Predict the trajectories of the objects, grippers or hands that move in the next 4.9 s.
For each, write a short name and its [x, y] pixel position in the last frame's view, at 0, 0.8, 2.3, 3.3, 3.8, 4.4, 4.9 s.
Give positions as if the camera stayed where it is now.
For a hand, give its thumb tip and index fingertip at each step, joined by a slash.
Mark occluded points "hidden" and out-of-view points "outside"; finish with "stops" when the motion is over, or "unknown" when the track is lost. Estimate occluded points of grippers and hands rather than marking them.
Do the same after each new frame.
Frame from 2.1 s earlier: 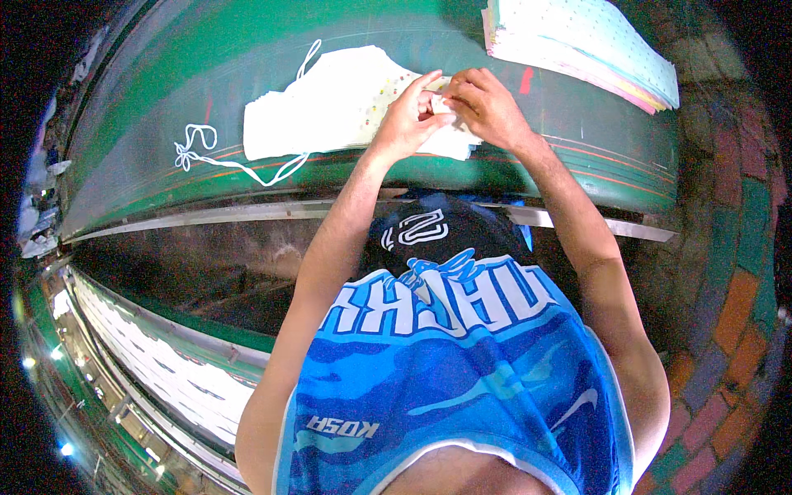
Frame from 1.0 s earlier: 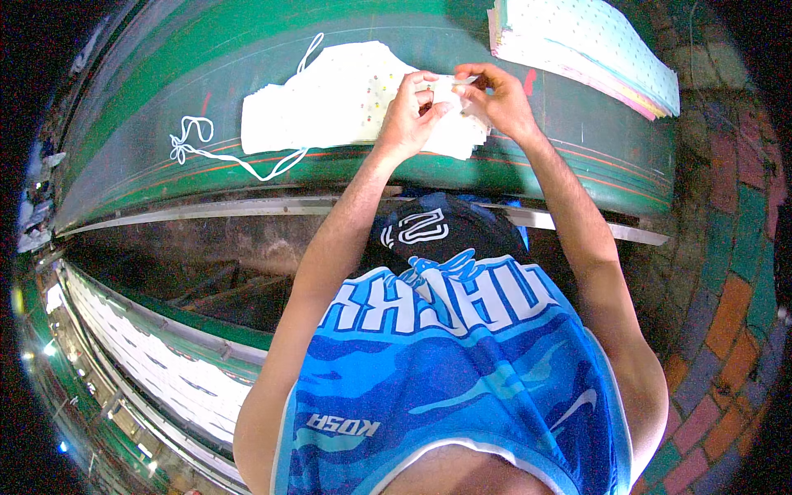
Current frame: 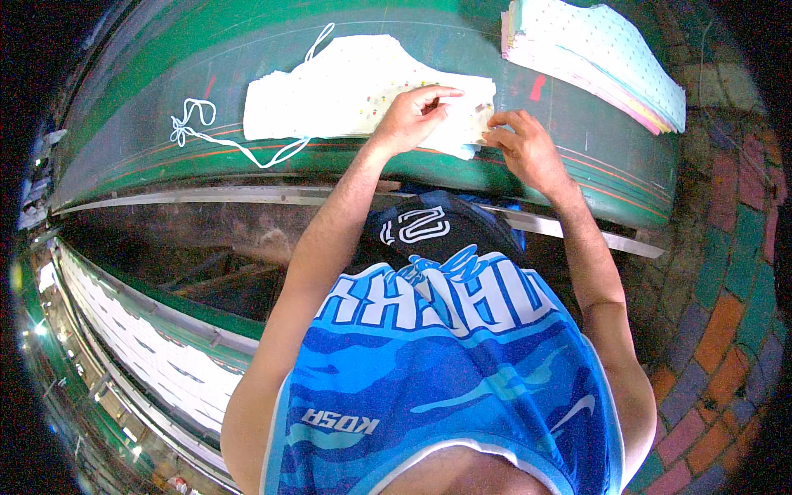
right hand: [499, 145]/[494, 136] [479, 111]/[476, 104] [470, 104]/[457, 86] [499, 145]/[493, 138] [499, 125]/[490, 117] [479, 110]/[465, 92] [507, 155]/[489, 137]

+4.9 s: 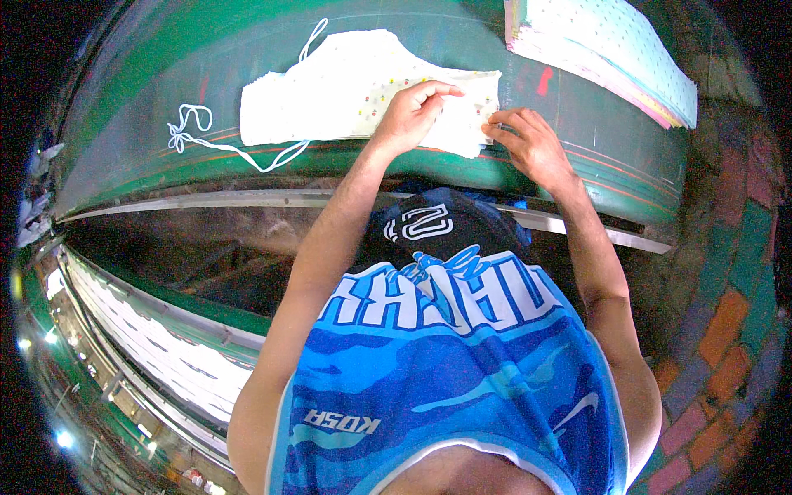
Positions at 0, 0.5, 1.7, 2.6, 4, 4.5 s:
cream dotted fabric piece: [363, 89] [363, 90] [356, 90] [404, 9] [604, 153] [602, 151]
left hand: [442, 101]/[459, 96] [448, 108]/[461, 93] [485, 134]/[497, 107] [234, 90]/[240, 75] [429, 137]/[435, 129] [469, 140]/[471, 131]
right hand: [509, 146]/[491, 129] [510, 133]/[498, 125] [477, 80]/[470, 83] outside [595, 154]/[595, 140] [503, 149]/[498, 142]

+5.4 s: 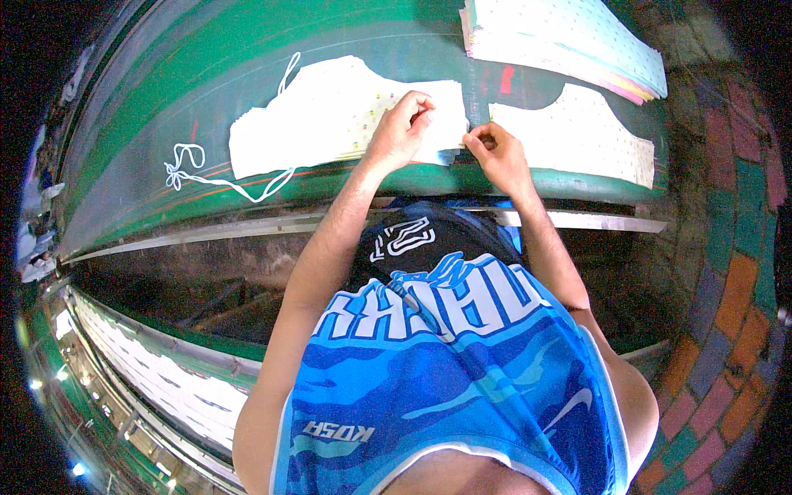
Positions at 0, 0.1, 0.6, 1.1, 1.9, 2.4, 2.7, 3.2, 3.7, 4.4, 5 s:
left hand: [431, 113]/[432, 110] [431, 114]/[435, 111] [436, 115]/[441, 89] [432, 115]/[433, 97] [426, 104]/[422, 94] [425, 111]/[430, 98] stops
right hand: [466, 139]/[471, 140] [465, 140]/[470, 131] [464, 140]/[459, 131] [469, 140]/[460, 132] [455, 102]/[447, 90] [477, 144]/[466, 134] [476, 141]/[470, 138] [465, 123]/[448, 113] [443, 110]/[427, 96] [452, 129]/[452, 120] [452, 122]/[463, 119]

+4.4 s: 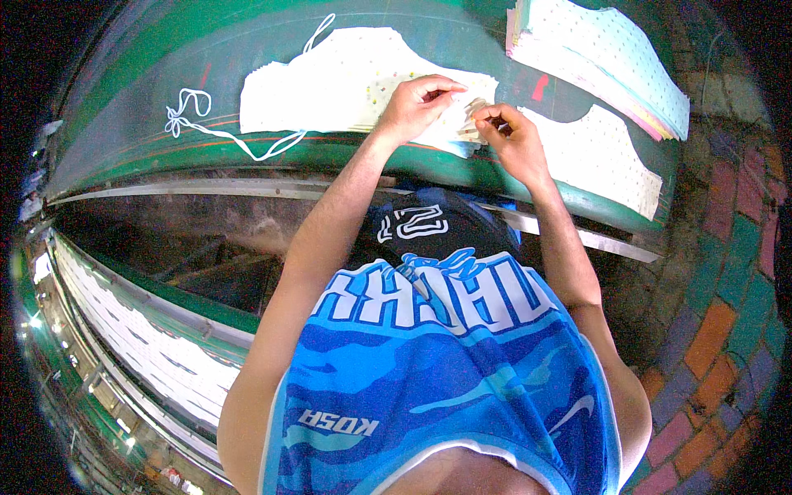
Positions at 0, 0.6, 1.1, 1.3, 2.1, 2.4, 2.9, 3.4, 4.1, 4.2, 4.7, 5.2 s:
left hand: [454, 97]/[463, 90] [457, 99]/[465, 92] [456, 103]/[464, 93] [457, 105]/[466, 84] [454, 93]/[454, 75] [454, 95]/[455, 80] [454, 96]/[454, 81] [455, 97]/[459, 82] [448, 96]/[454, 88] [449, 97]/[458, 87] [452, 96]/[454, 91] [456, 101]/[461, 88]
right hand: [479, 123]/[480, 115] [480, 116]/[490, 115] [485, 136]/[484, 131] [483, 120]/[480, 117] [488, 140]/[481, 130] [494, 145]/[484, 130] [498, 141]/[482, 128] [487, 122]/[471, 107] [492, 135]/[486, 126] [491, 142]/[485, 131] [500, 139]/[491, 133] [487, 124]/[477, 116]

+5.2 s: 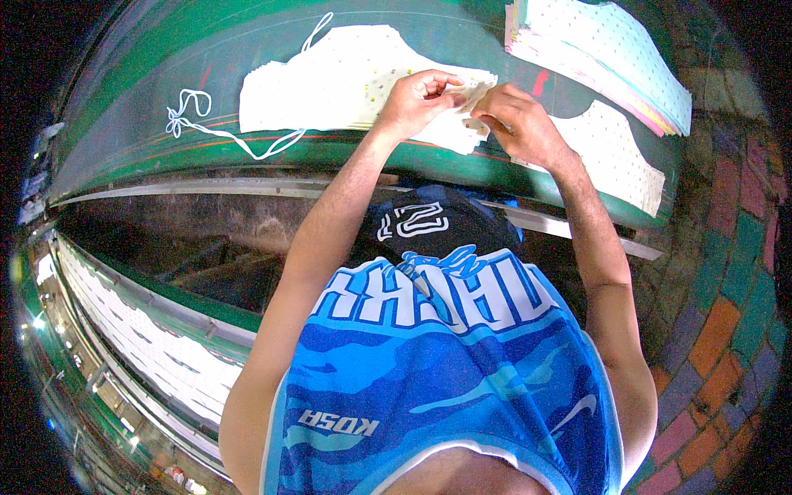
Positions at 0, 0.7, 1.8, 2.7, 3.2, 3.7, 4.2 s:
left hand: [456, 97]/[461, 84] [462, 105]/[462, 72] [458, 99]/[458, 65] [472, 116]/[480, 93] [464, 116]/[465, 87] [464, 101]/[458, 66] [454, 98]/[450, 92]
right hand: [487, 120]/[477, 111] [477, 106]/[467, 90] [499, 136]/[490, 127] [499, 138]/[489, 127] [473, 120]/[470, 103] [468, 106]/[465, 78] [492, 138]/[487, 122]

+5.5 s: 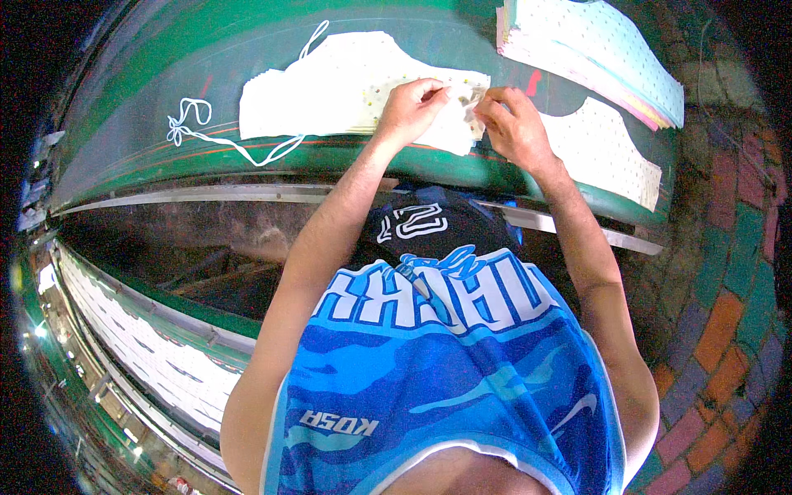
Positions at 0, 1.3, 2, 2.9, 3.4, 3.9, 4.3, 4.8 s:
cream dotted fabric piece: [359, 88] [384, 52] [361, 68] [362, 77] [365, 86] stops
left hand: [450, 93]/[446, 93] [375, 31]/[382, 27] [358, 119]/[414, 98] [221, 93]/[215, 91] [250, 111]/[243, 96] [243, 112]/[238, 98] [242, 112]/[236, 99] [445, 133]/[450, 118]
right hand: [486, 116]/[479, 107] [467, 133]/[466, 120] [310, 25]/[312, 22] [504, 36]/[491, 17] [478, 119]/[475, 88] [480, 118]/[474, 90] [479, 117]/[472, 88] [484, 112]/[486, 88]

